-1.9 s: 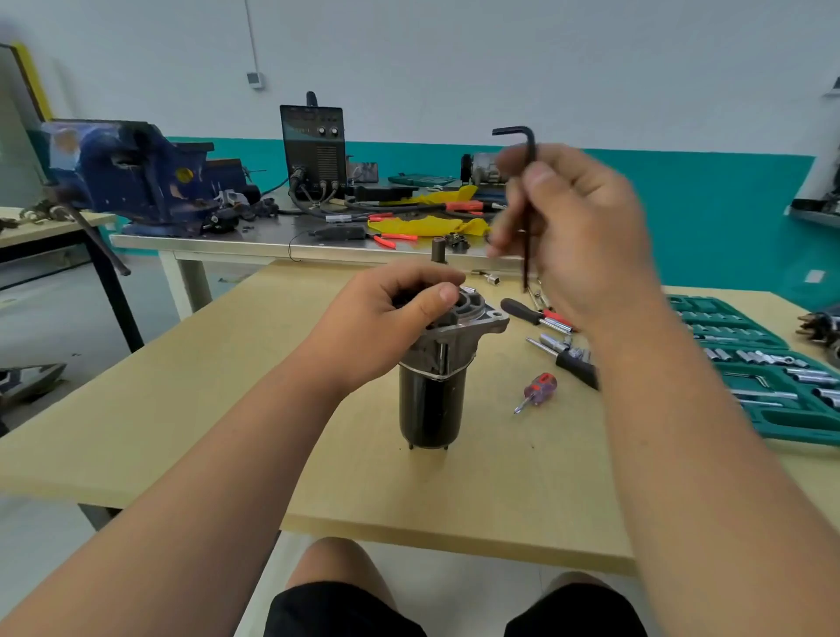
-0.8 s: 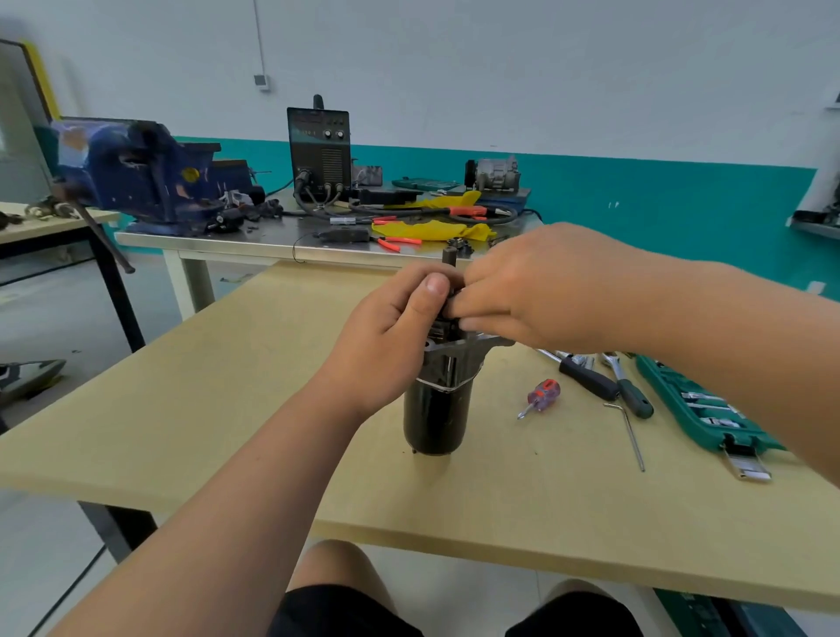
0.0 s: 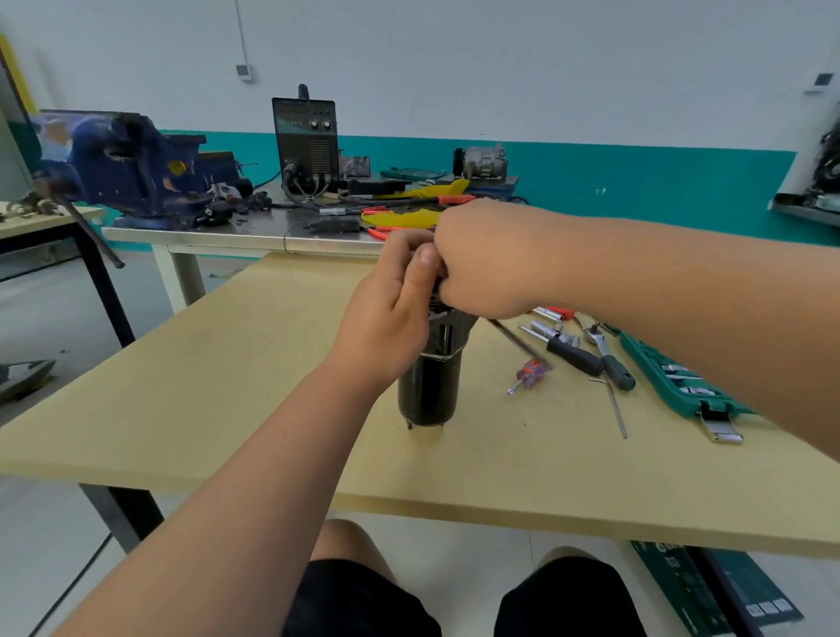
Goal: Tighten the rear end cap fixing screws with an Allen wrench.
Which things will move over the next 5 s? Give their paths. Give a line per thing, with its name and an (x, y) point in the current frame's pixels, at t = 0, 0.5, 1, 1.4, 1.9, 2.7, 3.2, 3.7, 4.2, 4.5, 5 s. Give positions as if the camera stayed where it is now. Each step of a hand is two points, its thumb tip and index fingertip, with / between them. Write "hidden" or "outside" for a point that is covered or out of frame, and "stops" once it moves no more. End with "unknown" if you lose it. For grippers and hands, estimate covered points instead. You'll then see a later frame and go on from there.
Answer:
black and silver starter motor: (433, 344) (440, 353) (437, 343) (433, 345) (431, 348) (435, 350) (441, 361) (438, 373) (438, 341) (440, 347) (374, 354)
black Allen key: (512, 338) (510, 347) hidden hidden hidden hidden hidden hidden hidden (510, 379) (461, 349)
left hand: (426, 241)/(446, 242) (432, 242)/(446, 245) (414, 248)/(431, 240) (405, 242)/(435, 241) (398, 239)/(431, 242) (397, 235)/(427, 250) (402, 233)/(426, 256) (403, 229)/(424, 260) (448, 246)/(450, 227) (456, 221)/(458, 253) (307, 253)/(332, 270)
right hand: (441, 273)/(464, 288) (456, 272)/(470, 285) (444, 283)/(447, 297) (423, 300)/(421, 312) (420, 299)/(413, 304) (434, 288)/(452, 310) (447, 286)/(463, 294) (438, 275)/(438, 266) (518, 250)/(525, 273) (514, 341)/(510, 351) (430, 358)/(423, 337)

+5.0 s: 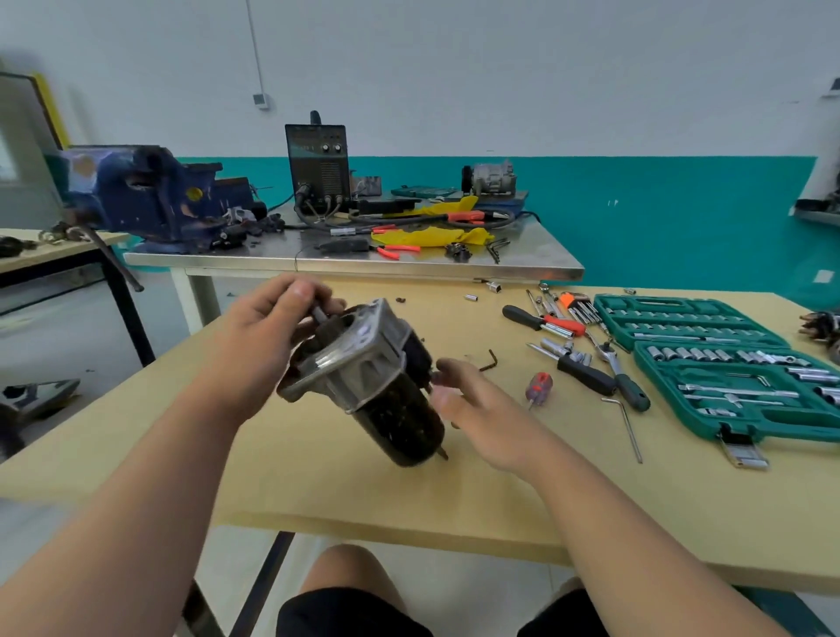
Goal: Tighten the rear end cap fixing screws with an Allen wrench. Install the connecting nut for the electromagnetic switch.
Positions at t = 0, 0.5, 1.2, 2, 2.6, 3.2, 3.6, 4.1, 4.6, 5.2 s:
black and silver starter motor: (374, 381) (356, 387) (350, 388) (372, 341) (322, 326) (323, 328) (344, 321) (351, 317) stops
small metal nut: hidden (424, 359) (424, 359) (424, 359) (424, 359) (401, 307) (380, 258) (396, 279) (495, 359) (495, 359)
left hand: (307, 281)/(332, 297) (266, 331)/(288, 332) (426, 427)/(427, 365) (348, 281)/(366, 281) (302, 292)/(304, 279) (300, 291)/(312, 285) (341, 290)/(341, 278) (351, 287)/(349, 268) stops
right hand: (431, 383)/(426, 359) (384, 436)/(398, 381) (464, 415)/(448, 371) (396, 304)/(406, 273) (472, 306)/(464, 310) (413, 325)/(411, 333) (374, 255)/(369, 257) (373, 265)/(392, 271) (393, 231)/(444, 255) (457, 279)/(464, 294)

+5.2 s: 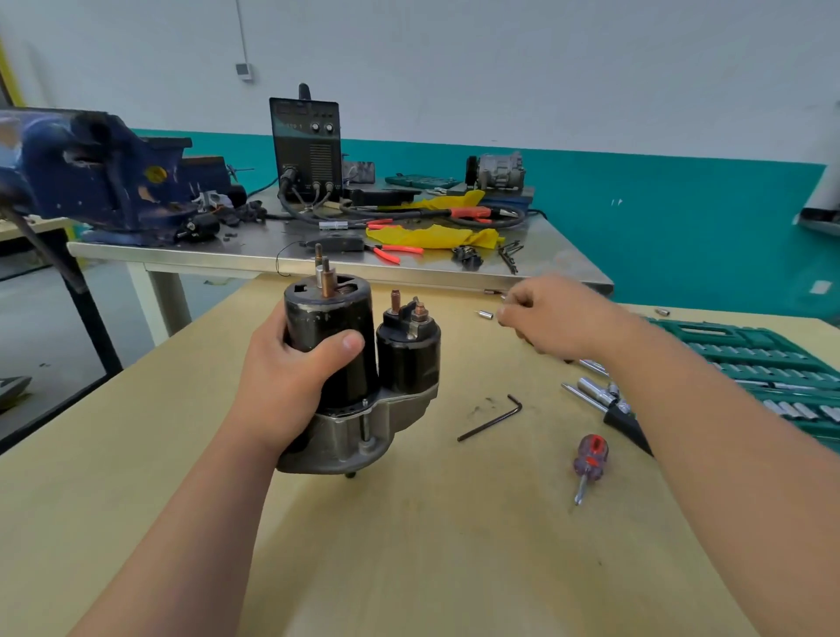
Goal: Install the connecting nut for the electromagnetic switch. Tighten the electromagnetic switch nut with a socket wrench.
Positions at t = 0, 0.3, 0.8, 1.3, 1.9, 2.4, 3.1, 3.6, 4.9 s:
black and silver starter motor: (357, 381) (334, 384) (338, 383) (475, 438) (477, 433) (475, 438) (479, 443) (479, 438) (461, 417)
small metal nut: hidden hidden hidden (550, 364) (548, 408) (550, 415) (544, 414) stops
black-handled socket driver: (619, 420) (619, 420) (619, 420) (619, 420) hidden hidden hidden (637, 433) (582, 343)
long chrome socket: (596, 391) (596, 391) (596, 391) (596, 391) (596, 391) (596, 391) (596, 391) (596, 391) (527, 314)
left hand: (357, 341)/(354, 305) (314, 340)/(315, 318) (324, 346)/(331, 314) (521, 437)/(528, 367) (525, 417)/(517, 373) (524, 429)/(526, 371) (527, 433)/(530, 372) (505, 342)/(497, 384) (474, 323)/(494, 306)
right hand: (491, 311)/(500, 332) (412, 378)/(405, 366) (422, 351)/(422, 366) (537, 357)/(523, 361) (539, 391)/(520, 392) (580, 355)/(610, 418) (546, 418)/(535, 418) (602, 381)/(611, 382) (531, 316)/(531, 307)

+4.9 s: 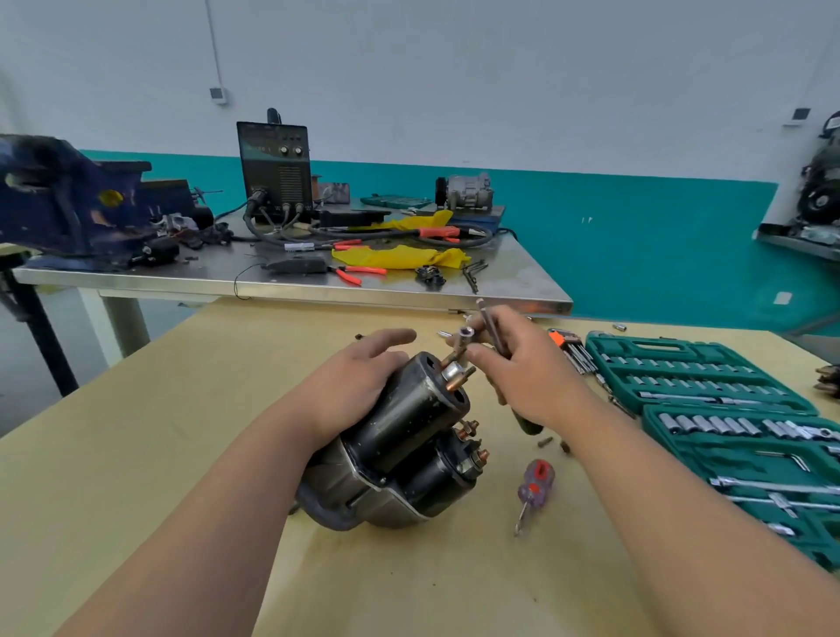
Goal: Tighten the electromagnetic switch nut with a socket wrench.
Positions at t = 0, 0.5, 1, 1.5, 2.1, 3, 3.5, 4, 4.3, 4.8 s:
black and silver starter motor: (394, 447) (395, 452) (393, 460) (392, 461) (394, 460) (389, 465) stops
black-handled socket driver: (507, 368) (482, 363) (487, 359) (463, 361) (523, 356) (534, 364) (537, 378) (535, 375) (537, 369) (522, 372)
green-handled ratchet wrench: (645, 473) (645, 473) (645, 473) (645, 473) (637, 468) (618, 469) (616, 459) (616, 464) (614, 464) (636, 452)
long chrome socket: (462, 338) (426, 357) (418, 360) (411, 363) (411, 359) (409, 364) (411, 370) (410, 368) (408, 367) (382, 365)
left hand: (407, 348)/(429, 330) (412, 350)/(420, 382) (405, 351)/(415, 385) (407, 353)/(406, 384) (404, 344)/(406, 382) (401, 348)/(400, 389) (401, 351)/(399, 393) (395, 348)/(397, 390) (395, 348)/(399, 390) (398, 349)/(400, 379)
right hand: (465, 340)/(464, 330) (436, 330)/(425, 343) (466, 359)/(491, 371) (457, 391)/(480, 385) (613, 446)/(630, 447) (612, 363)/(581, 362) (614, 354)/(583, 363) (620, 355)/(590, 391) (619, 356)/(592, 401) (595, 354)/(568, 375)

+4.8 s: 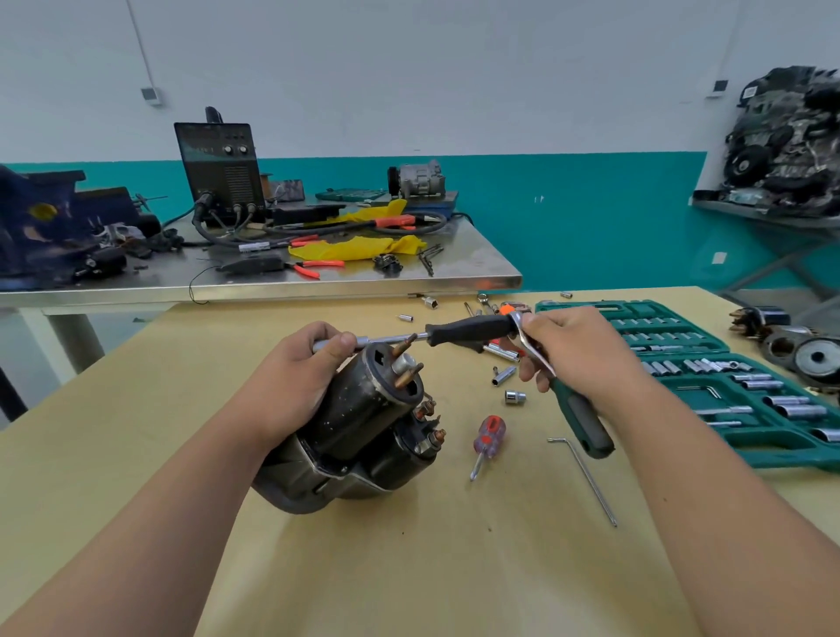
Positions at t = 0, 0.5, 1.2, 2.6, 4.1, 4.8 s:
black and silver starter motor: (349, 433) (350, 423) (359, 505) (302, 481) (236, 484) (191, 486)
black-handled socket driver: (455, 332) (460, 354) (502, 371) (500, 484) (487, 477) (427, 452)
green-handled ratchet wrench: (564, 394) (526, 450) (649, 364) (631, 457) (545, 404) (505, 389)
long chrome socket: (336, 344) (365, 326) (403, 301) (389, 459) (342, 455) hidden
left hand: (350, 328)/(354, 355) (356, 315)/(362, 350) (415, 573)/(422, 431) (349, 405)/(351, 401) (490, 484)/(484, 439) (392, 453)/(378, 465)
right hand: (526, 314)/(505, 336) (516, 421)/(482, 373) (539, 375)/(511, 379) (533, 480)/(516, 475) (505, 432)/(497, 458) (475, 405)/(455, 447)

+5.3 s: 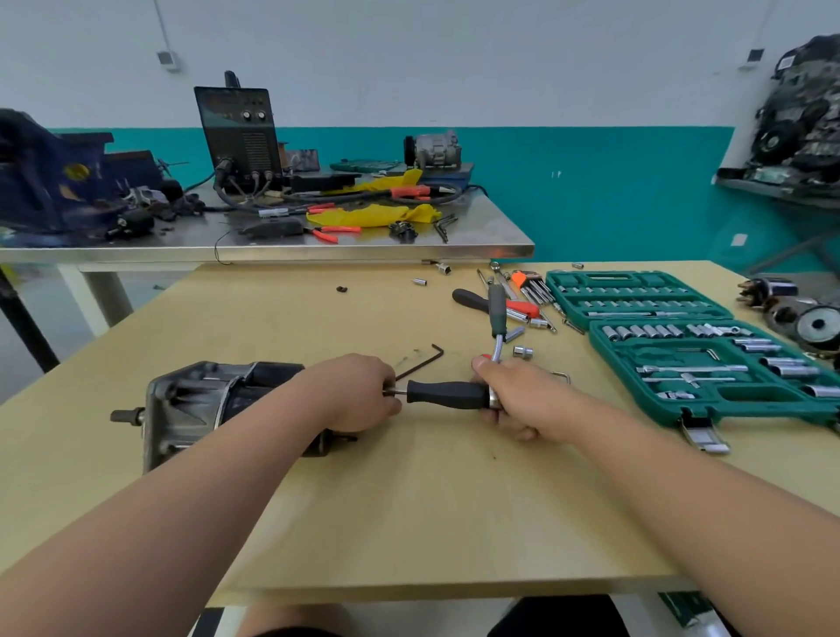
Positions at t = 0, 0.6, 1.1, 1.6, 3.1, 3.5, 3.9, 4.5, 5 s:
black and silver starter motor: (230, 410) (223, 415) (219, 419) (211, 464) (224, 456) stops
black-handled socket driver: (436, 394) (429, 384) (424, 379) (424, 408) (422, 426) (423, 417) (425, 407) (426, 416) (423, 428)
green-handled ratchet wrench: (499, 335) (500, 339) (487, 310) (470, 353) (494, 350) (514, 365) (529, 429) (502, 337) (526, 375)
long chrome socket: hidden hidden hidden (310, 418) (323, 421) (324, 420) (326, 418) (328, 416) (322, 422)
left hand: (401, 396)/(389, 399) (393, 398)/(381, 396) (384, 381)/(379, 360) (276, 375)/(279, 396) (339, 403)/(318, 423) (342, 419)/(321, 425) (342, 407)/(319, 429) (341, 421)/(319, 427) (345, 389)/(324, 416)
right hand: (471, 358)/(467, 391) (461, 363)/(458, 375) (460, 342)/(451, 366) (453, 364)/(450, 403) (447, 420)/(450, 386) (456, 427)/(448, 393) (464, 412)/(450, 390) (464, 367)/(463, 412) (464, 398)/(460, 434)

